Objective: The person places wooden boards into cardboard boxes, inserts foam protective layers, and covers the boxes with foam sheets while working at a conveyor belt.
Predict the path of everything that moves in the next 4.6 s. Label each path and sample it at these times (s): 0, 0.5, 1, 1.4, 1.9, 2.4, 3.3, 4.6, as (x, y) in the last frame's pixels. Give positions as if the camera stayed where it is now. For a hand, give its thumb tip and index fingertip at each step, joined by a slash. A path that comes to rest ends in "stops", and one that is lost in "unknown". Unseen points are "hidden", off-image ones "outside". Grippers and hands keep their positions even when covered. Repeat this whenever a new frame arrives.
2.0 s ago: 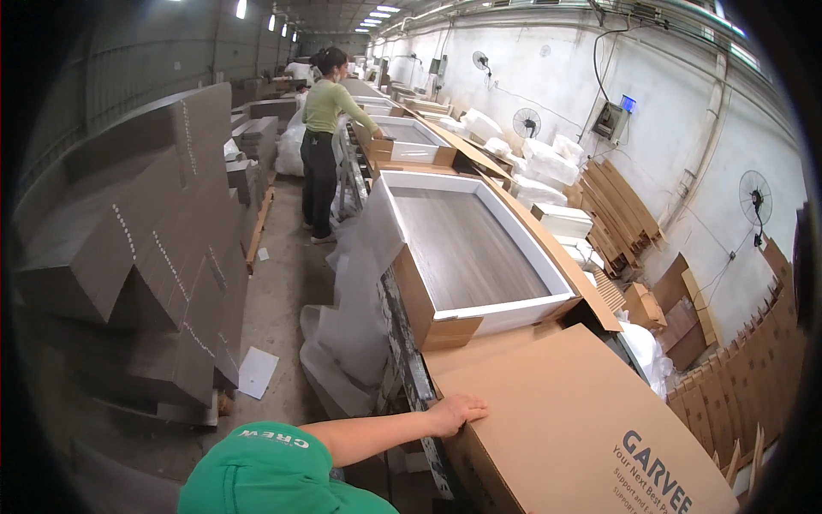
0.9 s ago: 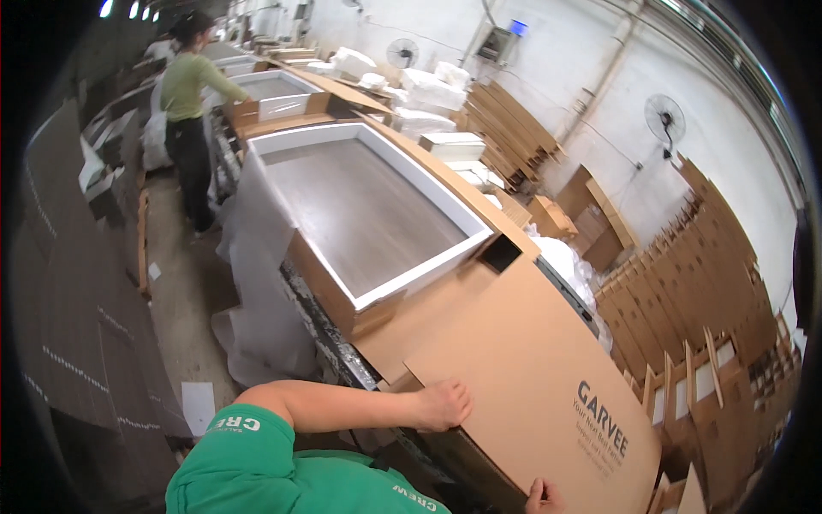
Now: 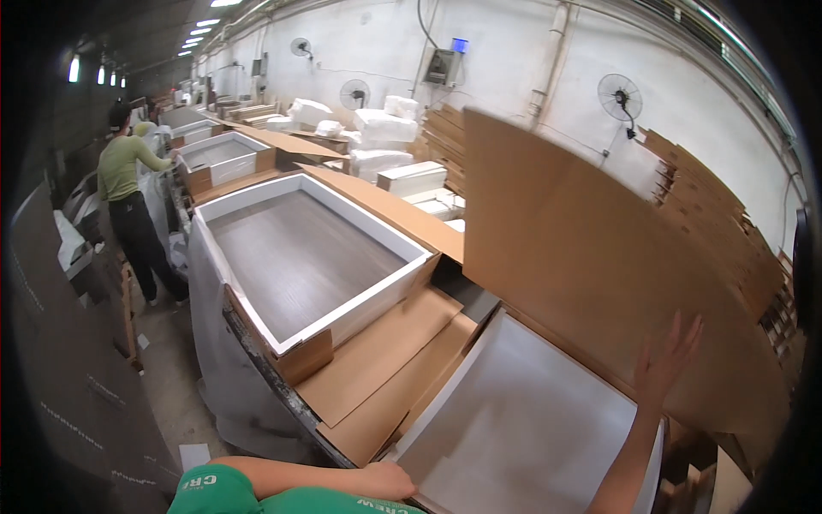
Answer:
GARVEE cardboard box: (533, 418) (537, 397) (534, 413) (544, 425) (537, 464) (530, 449) (315, 437) (315, 437)
white foam edge strip: hidden (504, 453) (504, 453) (501, 487) outside outside hidden hidden
left hand: (402, 504)/(399, 492) (387, 492)/(386, 489) (385, 487)/(383, 484) (384, 480)/(409, 466) (370, 468)/(391, 452) (368, 467)/(381, 456) (275, 512)/(269, 508) unknown

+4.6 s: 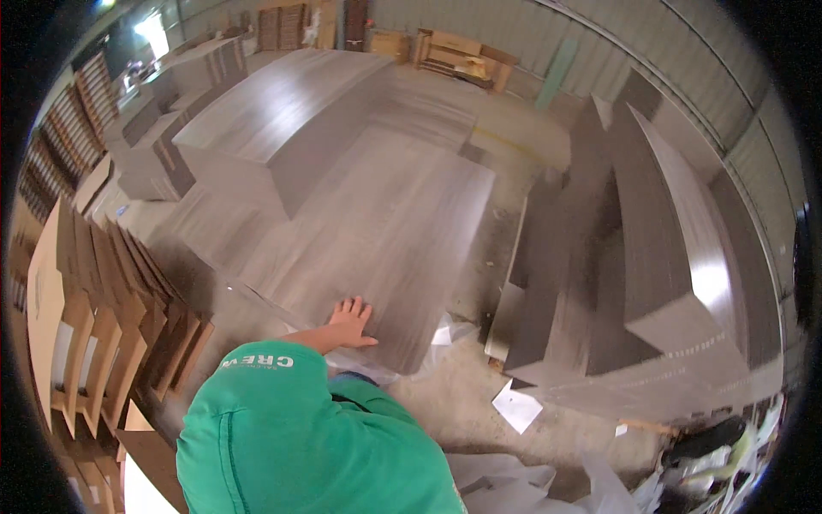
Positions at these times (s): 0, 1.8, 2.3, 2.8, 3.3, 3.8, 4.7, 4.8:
rounded grey wooden board: (385, 251) (301, 154) (353, 172) (420, 189) (480, 178) (659, 365) (666, 468) (678, 401)
left hand: (372, 333)/(363, 301) (211, 225)/(228, 217) (278, 277)/(295, 278) (309, 157)/(321, 160) (319, 191)/(334, 190) (460, 158)/(484, 169) (620, 375)/(640, 372) (622, 332)/(646, 322)
right hand: (437, 475)/(442, 473) (365, 224)/(351, 234) (480, 220)/(475, 223) (566, 244)/(560, 261) (641, 260)/(620, 264) unknown

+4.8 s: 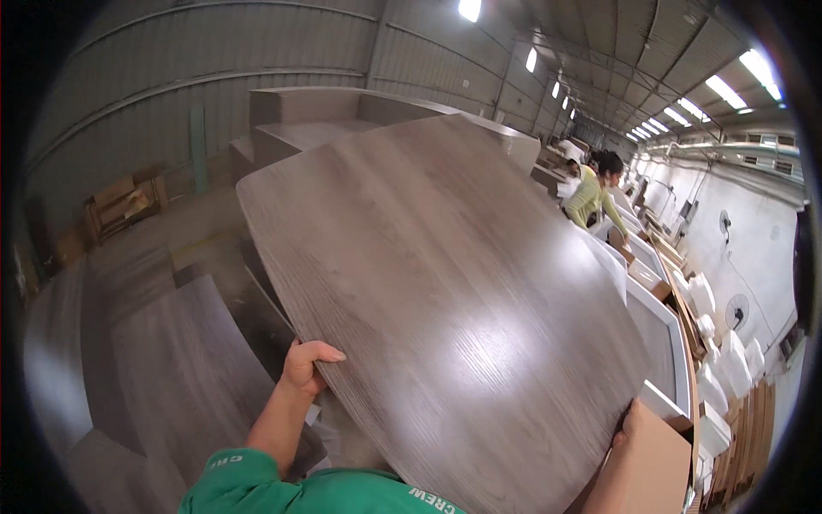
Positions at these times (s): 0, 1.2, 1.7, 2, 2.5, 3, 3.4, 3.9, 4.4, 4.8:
GARVEE cardboard box: (655, 469) (655, 469) outside outside outside outside outside outside (620, 503) (625, 495)
rounded grey wooden board: (450, 308) (447, 291) (450, 284) (451, 280) (453, 275) (387, 224) (361, 195) (394, 246) (438, 311) (424, 296)
white foam edge strip: hidden hidden hidden hidden hidden (547, 505) (547, 505) outside outside hidden
left hand: (342, 356)/(351, 327) (295, 270)/(323, 263) unknown
right hand: (640, 393)/(629, 389) outside unknown

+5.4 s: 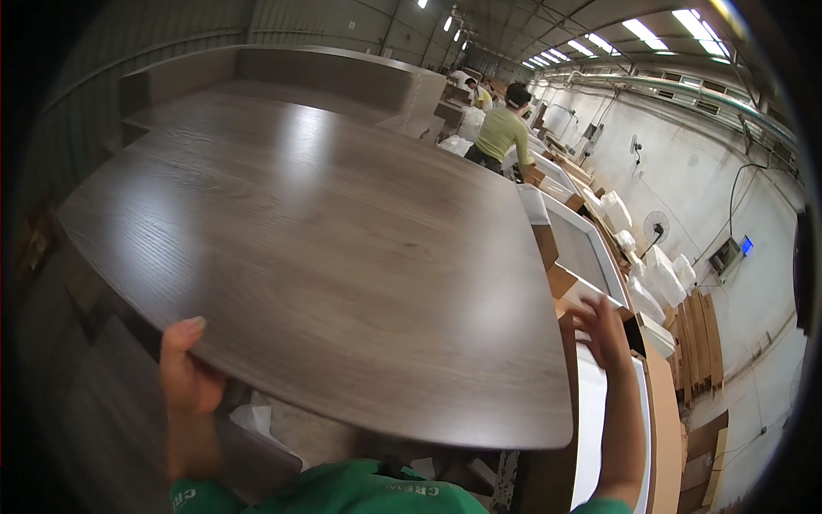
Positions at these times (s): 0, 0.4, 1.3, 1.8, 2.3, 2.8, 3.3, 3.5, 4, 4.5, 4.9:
GARVEE cardboard box: (623, 430) (623, 430) (623, 430) (623, 430) (623, 430) (623, 430) (623, 430) (623, 430) (623, 430) (639, 407) (632, 404)
rounded grey wooden board: (334, 263) (291, 235) (522, 311) (610, 374) (620, 403) (625, 403) (605, 414) (578, 447) (618, 414) stops
left hand: (182, 321)/(206, 309) (133, 294)/(166, 268) (289, 336)/(314, 288) (554, 335)/(554, 338) (605, 360)/(605, 363) (618, 374)/(619, 373) (590, 381)/(574, 389) (599, 390)/(587, 389) (583, 368)/(584, 366) (547, 289)/(541, 297) (552, 297)/(548, 308)
right hand: (604, 297)/(580, 303) (516, 217)/(528, 234) (612, 349)/(605, 360) (635, 511)/outside outside outside outside outside (559, 450)/(569, 442) (556, 497)/(536, 511) outside

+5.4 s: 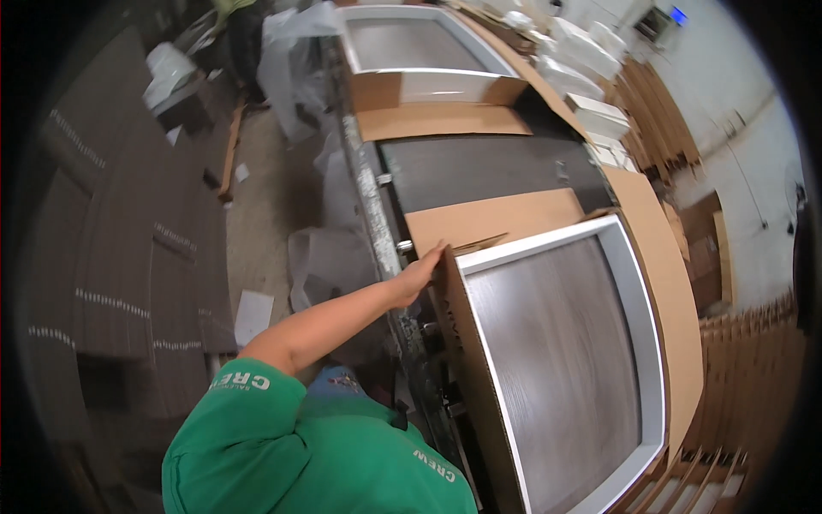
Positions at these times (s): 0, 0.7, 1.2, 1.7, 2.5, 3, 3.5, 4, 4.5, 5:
GARVEE cardboard box: (559, 373) (567, 305) stops
thin white foam sheet: (334, 270) (334, 270) (317, 263) (322, 270) (283, 265) (303, 279) (407, 423) (653, 344) (541, 344) (587, 333)
left hand: (440, 242)/(444, 246) (327, 341)/(326, 342) (309, 323)/(312, 319) (302, 329)/(306, 327) (259, 271)/(267, 267) (292, 236)/(291, 237) (433, 336)/(431, 333) (626, 201)/(592, 199) (532, 262)/(517, 254) (564, 328)/(581, 317)
right hand: outside (496, 324)/(509, 307) (489, 302)/(513, 283) (480, 275)/(511, 273) (337, 358)/(371, 316) (371, 364)/(373, 353) unknown

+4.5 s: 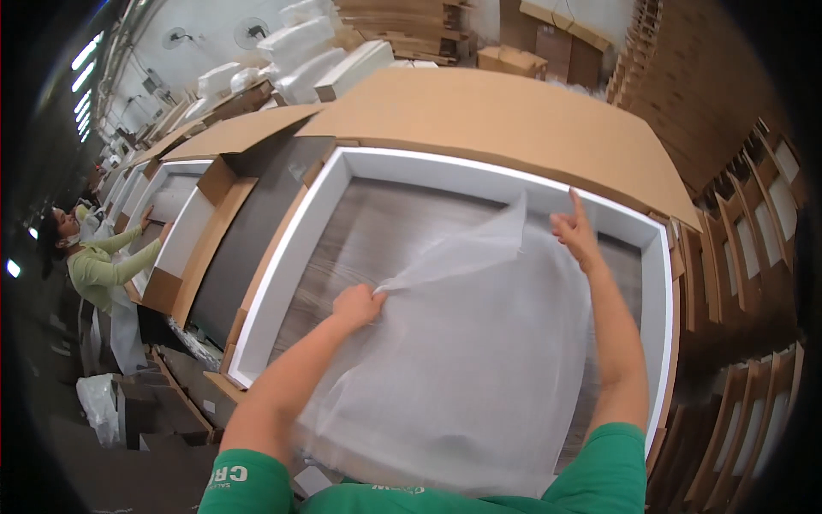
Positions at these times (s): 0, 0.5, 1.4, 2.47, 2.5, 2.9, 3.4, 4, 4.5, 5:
thin white foam sheet: (456, 360) (455, 343) (432, 327) (282, 480) (272, 483) outside stops
left hand: (383, 294)/(369, 300) (467, 314)/(473, 283) (427, 286)/(416, 254) (246, 492)/(244, 486) (246, 492)/(243, 487) outside unknown
right hand: (555, 217)/(572, 193) (515, 306)/(523, 280) (478, 216)/(489, 204) (390, 357)/(379, 325) (395, 354)/(386, 322) (378, 317)/(374, 291) (351, 276)/(353, 252) (235, 271)/(229, 242) outside outside

